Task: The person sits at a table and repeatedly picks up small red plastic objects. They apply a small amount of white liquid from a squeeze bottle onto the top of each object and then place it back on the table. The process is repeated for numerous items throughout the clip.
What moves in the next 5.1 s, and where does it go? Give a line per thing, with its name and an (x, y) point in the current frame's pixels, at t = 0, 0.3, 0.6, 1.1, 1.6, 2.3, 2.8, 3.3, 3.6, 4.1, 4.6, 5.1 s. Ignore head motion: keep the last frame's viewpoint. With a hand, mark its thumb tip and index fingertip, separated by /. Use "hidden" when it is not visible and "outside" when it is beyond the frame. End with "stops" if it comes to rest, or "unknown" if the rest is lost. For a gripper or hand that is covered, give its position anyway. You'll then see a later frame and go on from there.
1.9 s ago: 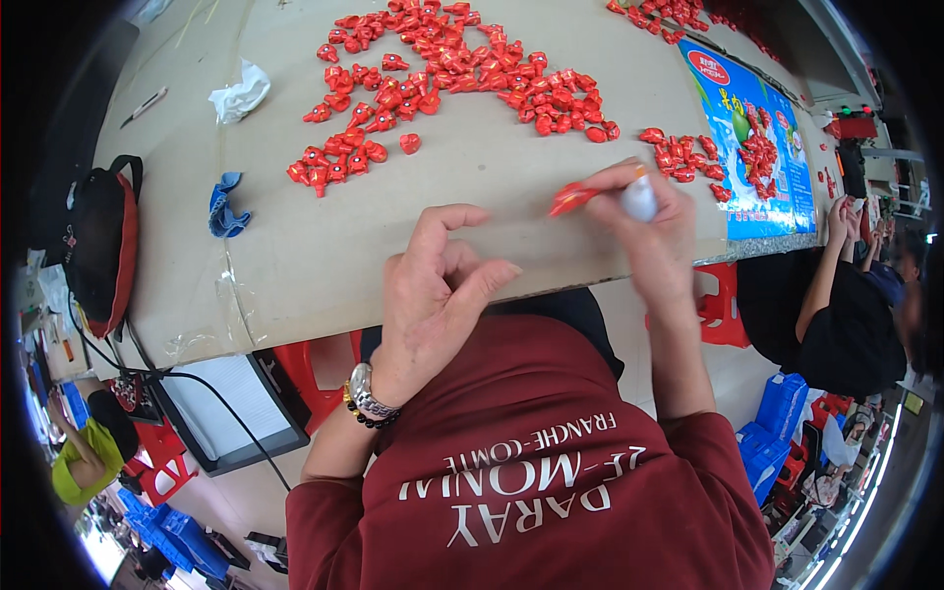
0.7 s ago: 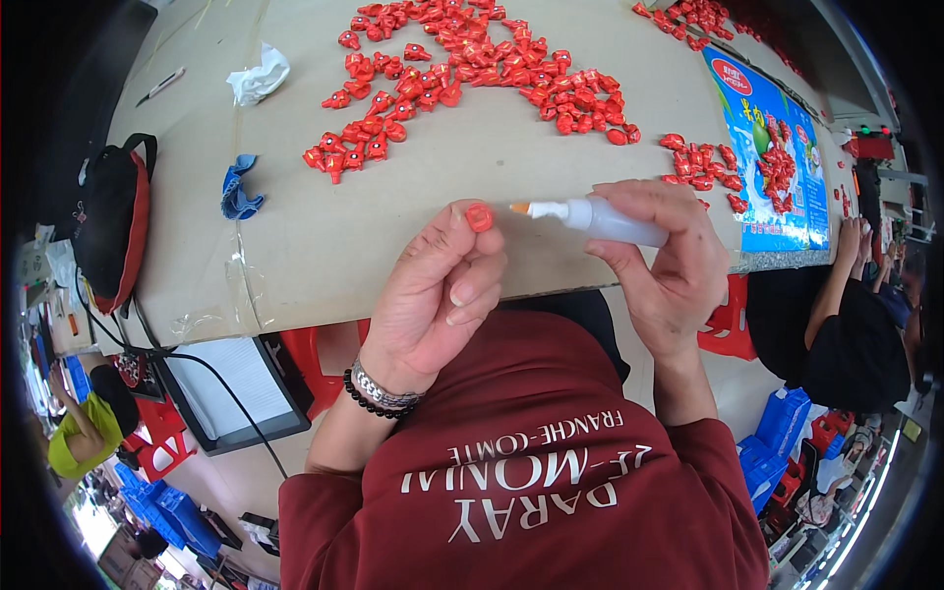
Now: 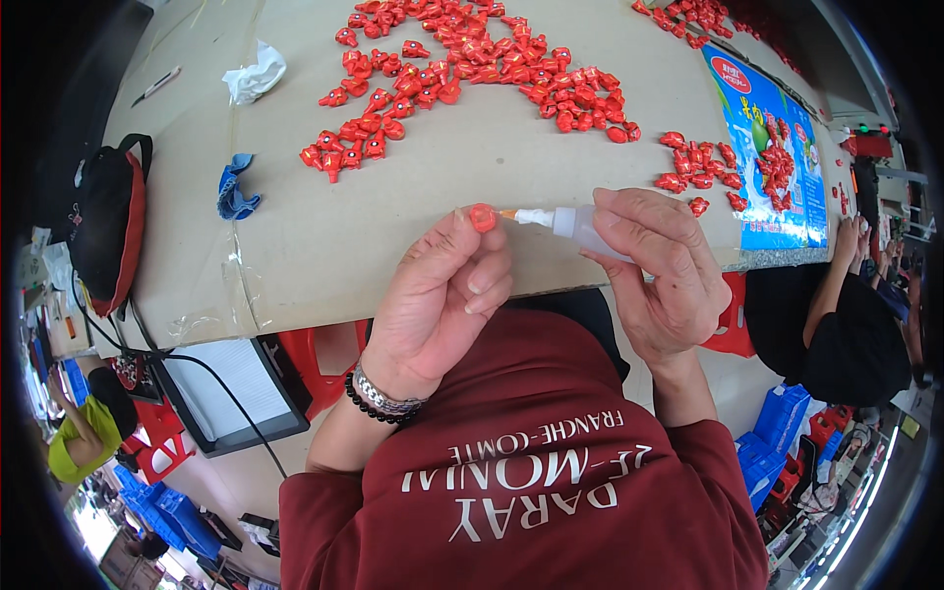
white squeeze glue bottle: (587, 226) (588, 225) (590, 222) (585, 226) (593, 227) (591, 228) (592, 240) (585, 244) (591, 237) (629, 221) (645, 127) (598, 138)
small red plastic head piece: (482, 218) (486, 219) (485, 217) (482, 216) (482, 217) (480, 213) (474, 215) (476, 218) (475, 215) (473, 214) (463, 222) (468, 235)
left hand: (456, 214)/(493, 217) (458, 213)/(490, 221) (458, 211)/(490, 219) (456, 213)/(490, 216) (460, 214)/(487, 215) (462, 215)/(478, 212) (458, 215)/(474, 200) (459, 213)/(478, 198) (461, 210)/(478, 202) (461, 215)/(474, 204) (443, 220)/(461, 221) (450, 239)/(465, 234)
right hand: (591, 242)/(609, 218) (595, 239)/(609, 217) (602, 238)/(613, 214) (595, 236)/(607, 216) (602, 239)/(618, 220) (601, 242)/(615, 223) (595, 253)/(615, 234) (591, 256)/(609, 239) (598, 251)/(615, 231) (631, 231)/(655, 192) (599, 131)/(616, 121) (578, 136)/(589, 122)

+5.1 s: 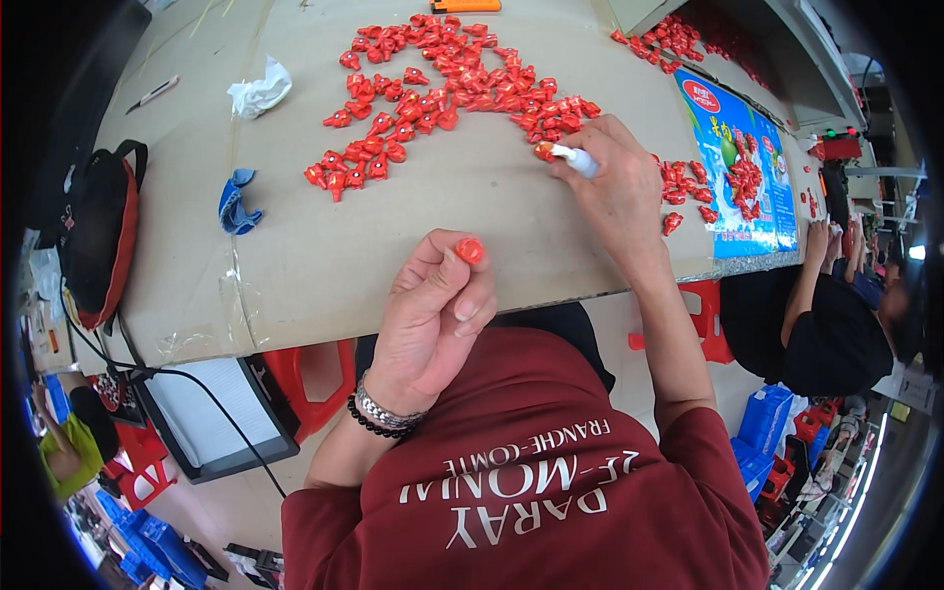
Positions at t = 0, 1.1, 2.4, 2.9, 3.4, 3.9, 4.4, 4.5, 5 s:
white squeeze glue bottle: (581, 161) (558, 269) (552, 281) (550, 279) (572, 241) (565, 248) (702, 204) (734, 200) (731, 192)
small red plastic head piece: (470, 251) (485, 241) (491, 256) (491, 255) (501, 251) (499, 255) (639, 179) (684, 175) hidden
small red plastic body piece: (544, 150) (495, 242) (500, 258) (499, 258) (514, 253) (512, 256) (660, 179) (700, 177) hidden
left hand: (453, 254)/(467, 250) (464, 244)/(481, 245) (480, 254)/(483, 261) (481, 251)/(482, 264) (485, 254)/(483, 254) (483, 257)/(481, 263) (492, 227)/(478, 208) (484, 187)/(480, 170) (518, 125)/(524, 112)
right hand: (563, 159)/(574, 147) (516, 251)/(528, 234) (512, 270)/(519, 252) (515, 266)/(522, 252) (513, 262)/(521, 241) (508, 267)/(519, 247) (662, 187)/(666, 181) (697, 182)/(700, 180) (705, 181)/(709, 175)

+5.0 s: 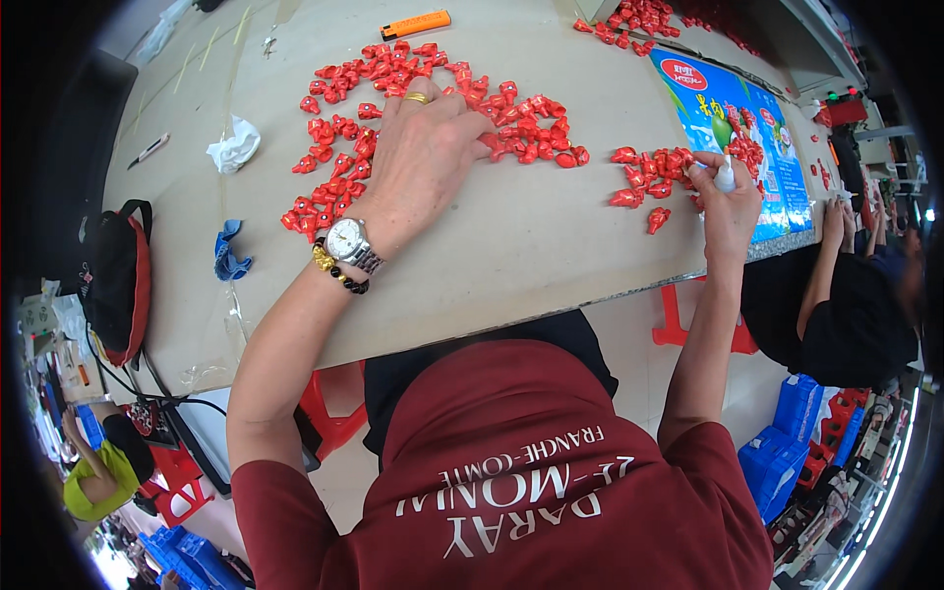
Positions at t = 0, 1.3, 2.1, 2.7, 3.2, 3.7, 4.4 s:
white squeeze glue bottle: (724, 176) (528, 271) (531, 267) (530, 271) stops
small red plastic head piece: (491, 143) (440, 275) (440, 274) (432, 274) stops
left hand: (478, 141)/(481, 127) (431, 281)/(450, 265) (434, 278)/(445, 261) (436, 280)/(432, 258) (430, 278)/(427, 254) (435, 280)/(421, 257) (430, 279)/(433, 260)
right hand: (694, 167)/(699, 159) (541, 283)/(550, 264) (547, 279)/(552, 261) (546, 280)/(551, 264) (543, 283)/(550, 265) stops

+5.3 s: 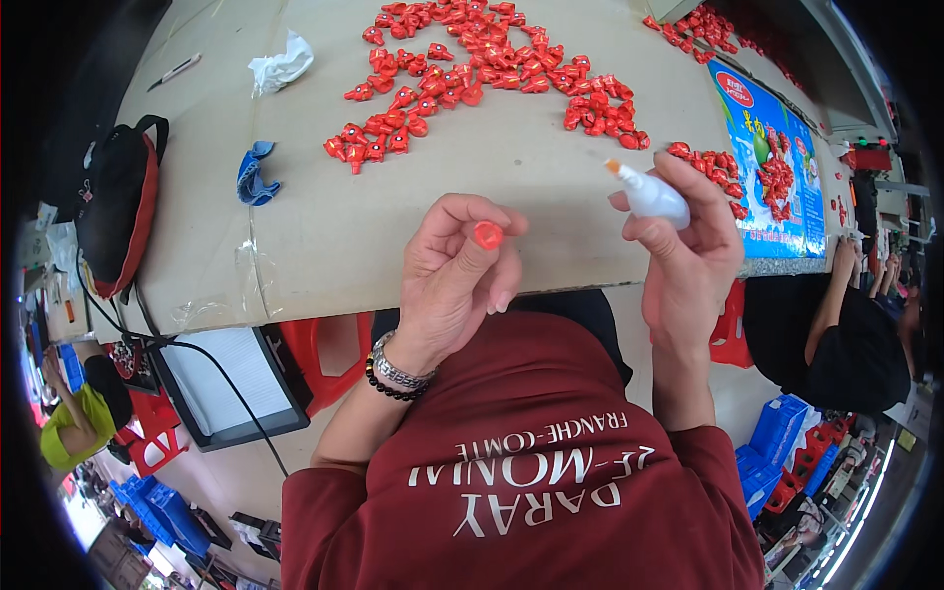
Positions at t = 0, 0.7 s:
white squeeze glue bottle: (653, 198) (608, 265)
small red plastic head piece: (487, 235) (460, 240)
left hand: (485, 232)/(495, 217) (464, 240)/(461, 217)
right hand: (631, 221)/(659, 162) (600, 282)/(637, 247)

